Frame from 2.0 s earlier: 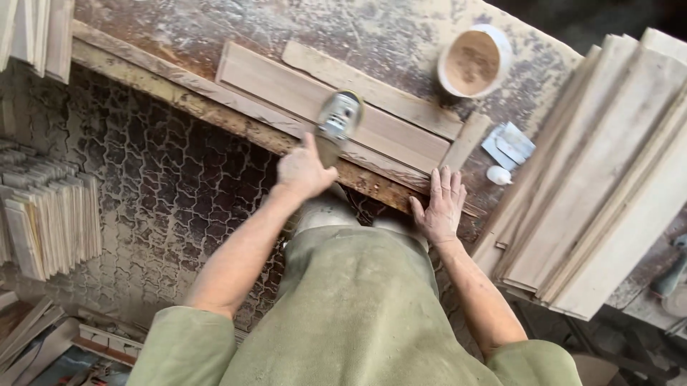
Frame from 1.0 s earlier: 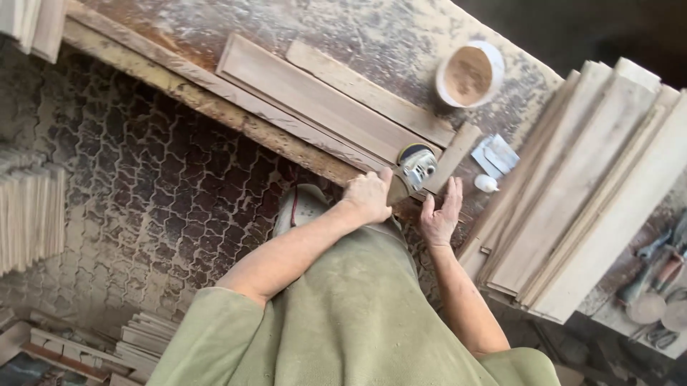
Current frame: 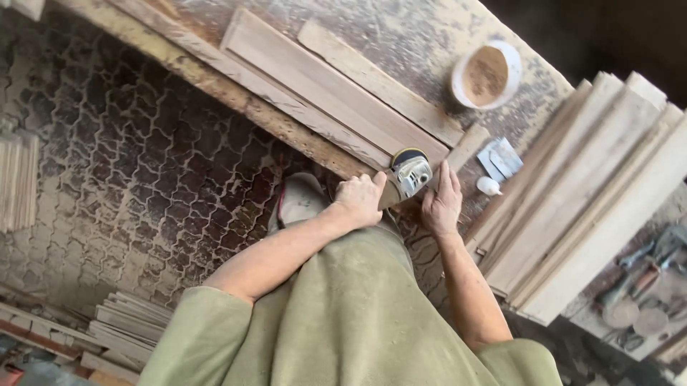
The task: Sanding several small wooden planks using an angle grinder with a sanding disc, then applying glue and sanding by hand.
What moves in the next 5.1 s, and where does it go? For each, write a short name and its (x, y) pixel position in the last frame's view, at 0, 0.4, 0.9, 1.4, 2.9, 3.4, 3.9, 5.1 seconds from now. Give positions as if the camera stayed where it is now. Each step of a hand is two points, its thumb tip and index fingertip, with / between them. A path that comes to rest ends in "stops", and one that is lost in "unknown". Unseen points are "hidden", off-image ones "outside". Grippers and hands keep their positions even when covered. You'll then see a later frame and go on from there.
angle grinder with sanding disc: (395, 184) (248, 112) (328, 138) (357, 128) (140, 181) hidden hidden (161, 201)
small wooden plank: (335, 94) (335, 94) (335, 94) (335, 94) outside outside hidden hidden
small wooden plank: (574, 193) (574, 193) (574, 193) (574, 193) (574, 193) (574, 193) (494, 79) (272, 88)
left hand: (375, 209)/(371, 179) (257, 142)/(229, 118) (323, 173)/(303, 143) (345, 160)/(332, 130) (144, 185)/(155, 188) unknown
right hand: (429, 189)/(441, 161) (420, 190)/(431, 163) (429, 180)/(442, 154) (405, 174)/(421, 152) outside outside (445, 117)/(484, 127) (306, 157)/(313, 111)

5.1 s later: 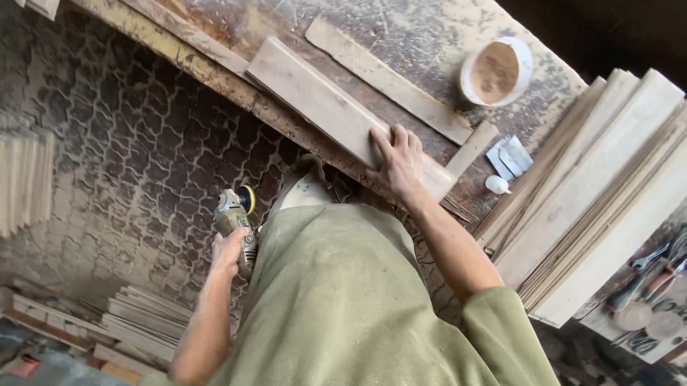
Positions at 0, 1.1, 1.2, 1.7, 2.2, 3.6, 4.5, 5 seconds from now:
angle grinder with sanding disc: (234, 223) (222, 69) (241, 70) (402, 138) (314, 110) (239, 82) (225, 83) (389, 164)
small wooden plank: (349, 120) (315, 72) (339, 73) (349, 83) stops
left hand: (251, 229)/(237, 232) (240, 101)/(214, 82) (258, 102)/(229, 78) (383, 171)/(373, 137) (322, 145)/(296, 112) (253, 115)/(221, 89) (247, 120)/(211, 98) (371, 193)/(361, 158)
right hand: (366, 174)/(373, 130) (405, 153)/(417, 131) (410, 152)/(422, 133) (426, 173)/(436, 163) (434, 169)/(444, 162) (446, 164)/(442, 175) (454, 162)/(451, 176) (468, 163)/(460, 176)

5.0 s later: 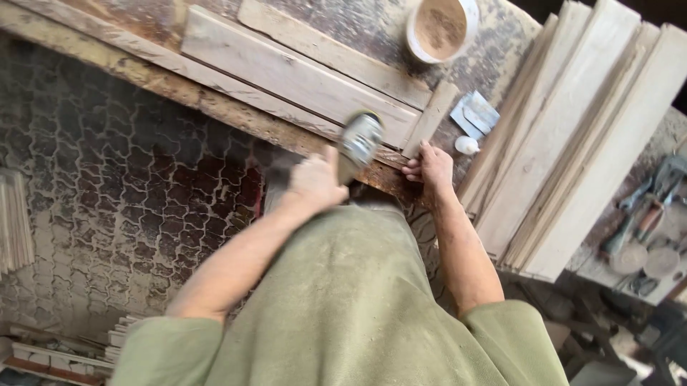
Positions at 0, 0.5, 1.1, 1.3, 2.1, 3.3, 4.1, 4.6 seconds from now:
angle grinder with sanding disc: (353, 155) (258, 124) (87, 159) (124, 201) (163, 228) (170, 207) (166, 236) (95, 202)
small wooden plank: (301, 78) (253, 76) (194, 77) (161, 96) outside outside hidden hidden
small wooden plank: (553, 131) (553, 131) hidden hidden hidden (513, 103) (179, 89) (175, 52)
left hand: (340, 187)/(324, 153) (260, 160)/(232, 135) (109, 175)/(93, 168) (138, 206)/(138, 208) (169, 228)/(176, 230) (180, 208)/(174, 211) (184, 228)/(176, 239) (127, 214)/(104, 210)
right hand: (427, 142)/(422, 155) (363, 124)/(372, 108) (184, 61)/(186, 12) (178, 55)/(194, 42) outside (451, 157)/(500, 166) (271, 141)/(261, 92) (271, 103)/(259, 72)

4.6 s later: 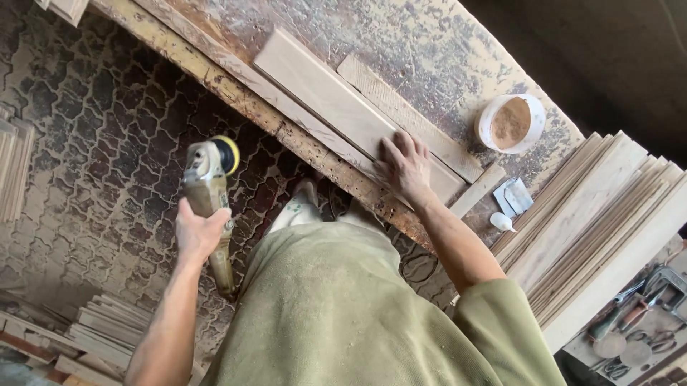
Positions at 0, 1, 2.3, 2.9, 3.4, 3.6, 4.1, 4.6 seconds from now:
angle grinder with sanding disc: (207, 193) (426, 198) (436, 220) (287, 114) (427, 226) (395, 194) (297, 131) (415, 224)
small wooden plank: (360, 120) (402, 144) (402, 144) (402, 144) (402, 144) (377, 149) (390, 159) (365, 138)
left hand: (231, 213)/(207, 201) (408, 224)/(403, 190) (414, 238)/(413, 209) (302, 145)/(273, 120) (405, 245)/(402, 215) (379, 223)/(370, 193) (304, 165)/(281, 137) (388, 243)/(387, 216)
right hand: (375, 163)/(381, 139) (434, 232)/(448, 223) (448, 231)/(463, 221) (454, 222)/(467, 205) (468, 212)/(475, 197) (453, 204)/(459, 196) (459, 202)/(459, 204) (452, 204)/(452, 202)

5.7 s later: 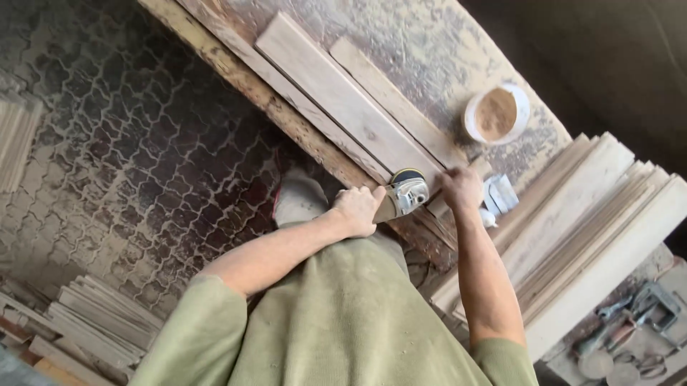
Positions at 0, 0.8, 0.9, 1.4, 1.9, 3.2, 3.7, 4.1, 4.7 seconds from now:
angle grinder with sanding disc: (395, 200) (100, 108) (106, 132) (134, 165) (133, 123) (149, 166) (145, 169) (160, 79) (251, 59)
small wooden plank: (349, 107) (291, 96) (274, 100) outside outside stops
small wooden plank: (564, 214) hidden hidden hidden hidden (342, 91) (305, 74) (316, 64) (306, 65)
left hand: (371, 221)/(369, 194) (112, 121)/(108, 118) (115, 135)/(116, 140) (139, 165)/(144, 169) (136, 130)/(143, 139) (155, 164)/(155, 170) (160, 176)/(145, 176) (171, 111)/(151, 86) (253, 95)/(233, 58)
right hand: (441, 179)/(442, 180) (248, 58)/(273, 43) (256, 72)/(274, 68) outside outside (338, 183)/(371, 148) (319, 133)/(332, 110) (356, 151)/(362, 132) (344, 168)/(356, 157)

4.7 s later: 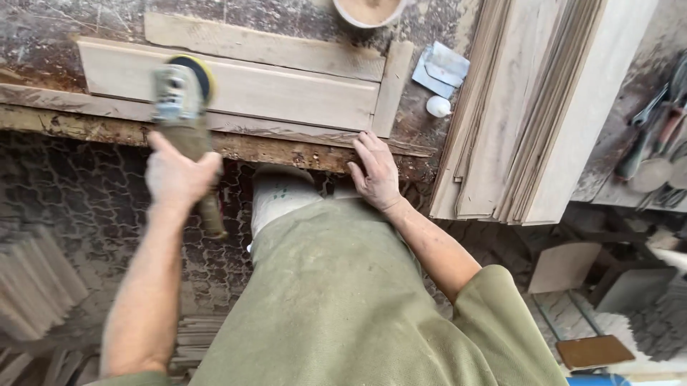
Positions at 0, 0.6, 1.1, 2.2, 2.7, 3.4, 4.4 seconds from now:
angle grinder with sanding disc: (182, 127) (295, 144) (318, 149) (318, 161) (150, 182) (317, 189) (143, 189)
small wooden plank: (231, 88) (231, 88) (231, 88) (231, 88) (252, 141) (239, 142) (236, 129)
left hand: (214, 159)/(167, 138) (311, 180)/(279, 157) (320, 183)/(291, 155) (314, 199)/(286, 165) (190, 210)/(143, 201) (317, 226)/(293, 203) (180, 209)/(135, 201)
right hand: (348, 161)/(352, 141) (366, 153)/(369, 139) (363, 153)/(367, 140) (388, 142)/(391, 126) (376, 132)/(379, 128) (373, 127)/(378, 123) (378, 119)/(386, 116)

